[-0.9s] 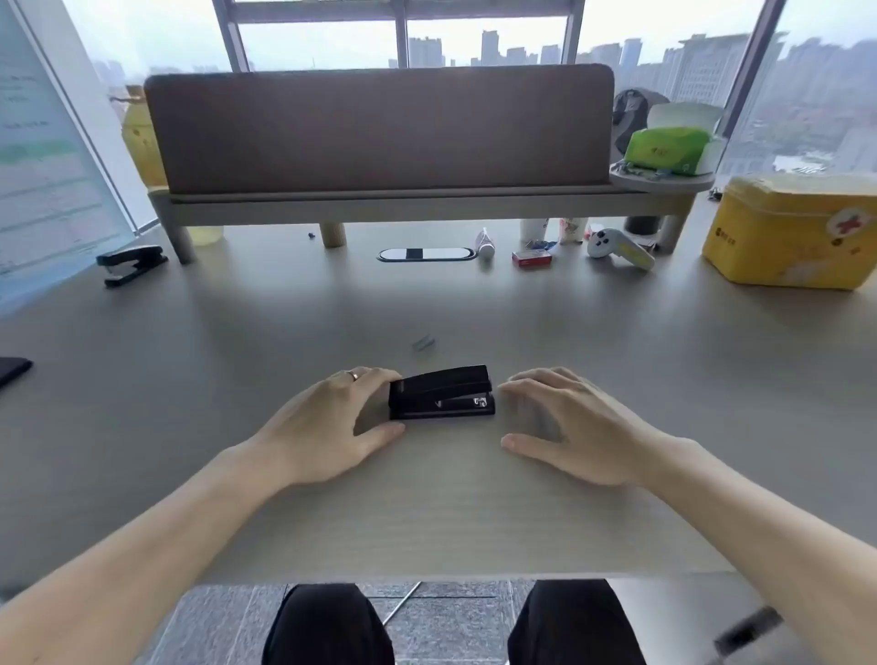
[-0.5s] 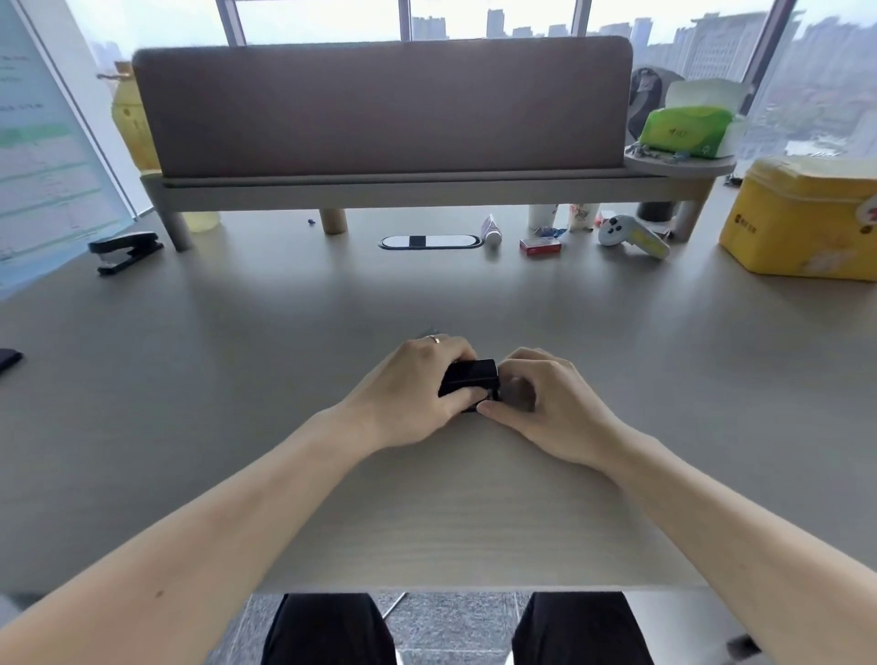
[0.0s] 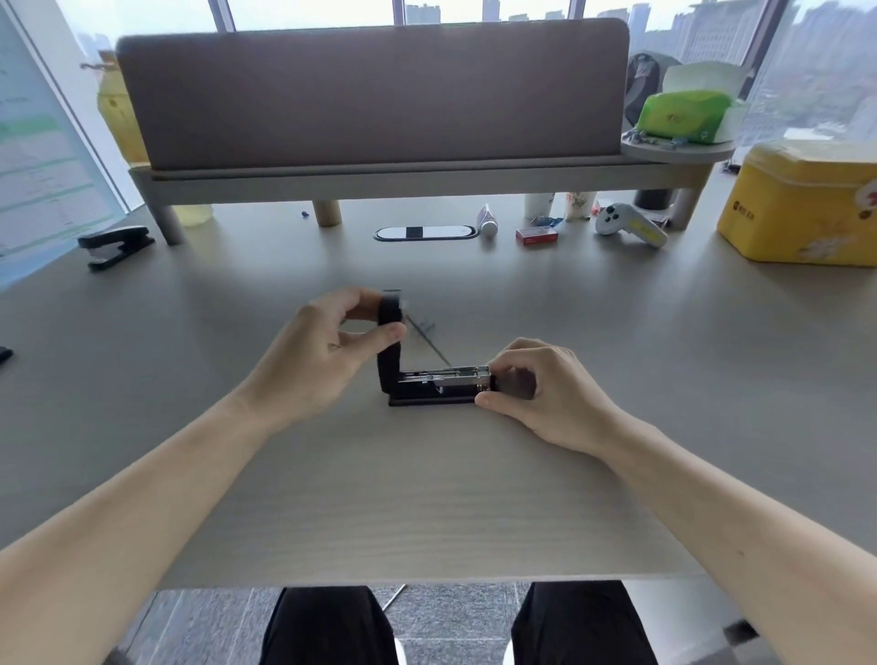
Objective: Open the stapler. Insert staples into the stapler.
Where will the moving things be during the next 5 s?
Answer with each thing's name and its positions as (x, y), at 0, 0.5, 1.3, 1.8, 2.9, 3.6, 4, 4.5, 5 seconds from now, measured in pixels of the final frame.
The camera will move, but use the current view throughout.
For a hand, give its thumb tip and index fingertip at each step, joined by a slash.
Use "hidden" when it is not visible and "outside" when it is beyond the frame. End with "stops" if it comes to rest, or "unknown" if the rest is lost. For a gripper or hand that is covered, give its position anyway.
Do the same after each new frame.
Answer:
small silver strip of staples: (426, 329) (426, 329) (426, 329) (426, 324) (458, 333) (462, 334) (453, 351) (450, 366) (453, 369)
left hand: (397, 329)/(403, 314) (320, 391)/(320, 379) (371, 372)/(368, 347) (423, 331)/(414, 319) (458, 319)/(451, 332) (452, 339)/(440, 334) (442, 358)/(439, 354) (439, 370)/(439, 367) (443, 372)/(443, 370)
right hand: (479, 397)/(486, 386) (477, 397)/(485, 384) (474, 409)/(480, 358) (477, 399)/(478, 327) (470, 335)/(474, 334) (470, 339)/(482, 336) (469, 376)/(479, 357) (474, 379)/(481, 376) (475, 376)/(486, 377)

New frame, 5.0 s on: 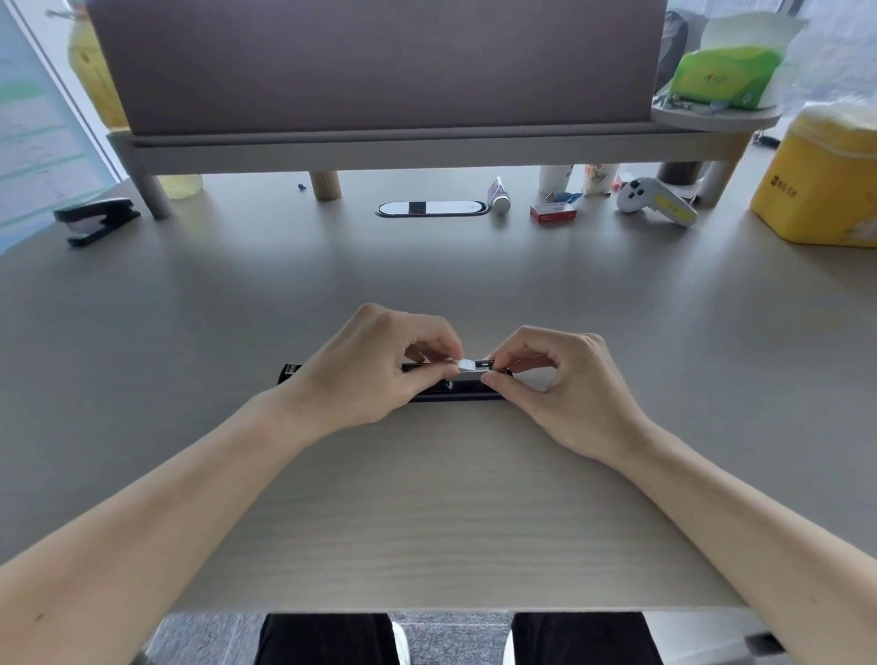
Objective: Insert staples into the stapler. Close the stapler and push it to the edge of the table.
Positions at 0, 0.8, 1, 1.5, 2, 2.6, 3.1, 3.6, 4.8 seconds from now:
black stapler: (443, 387) (464, 387) (463, 386) (427, 381) (443, 373) (481, 371) (492, 371) (461, 374) (378, 216)
left hand: (454, 367)/(454, 366) (460, 378)/(450, 375) (455, 384)/(451, 372) (358, 396)/(371, 372) (450, 372)/(448, 326) (488, 310)/(450, 367) (497, 311)/(465, 373) (464, 356)/(438, 332) (373, 230)/(357, 215)
right hand: (490, 372)/(502, 373) (490, 374)/(506, 374) (489, 375)/(505, 375) (488, 386)/(503, 364) (484, 386)/(500, 350) (474, 403)/(496, 347) (477, 403)/(494, 342) (474, 415)/(490, 325) (448, 327)/(448, 273)

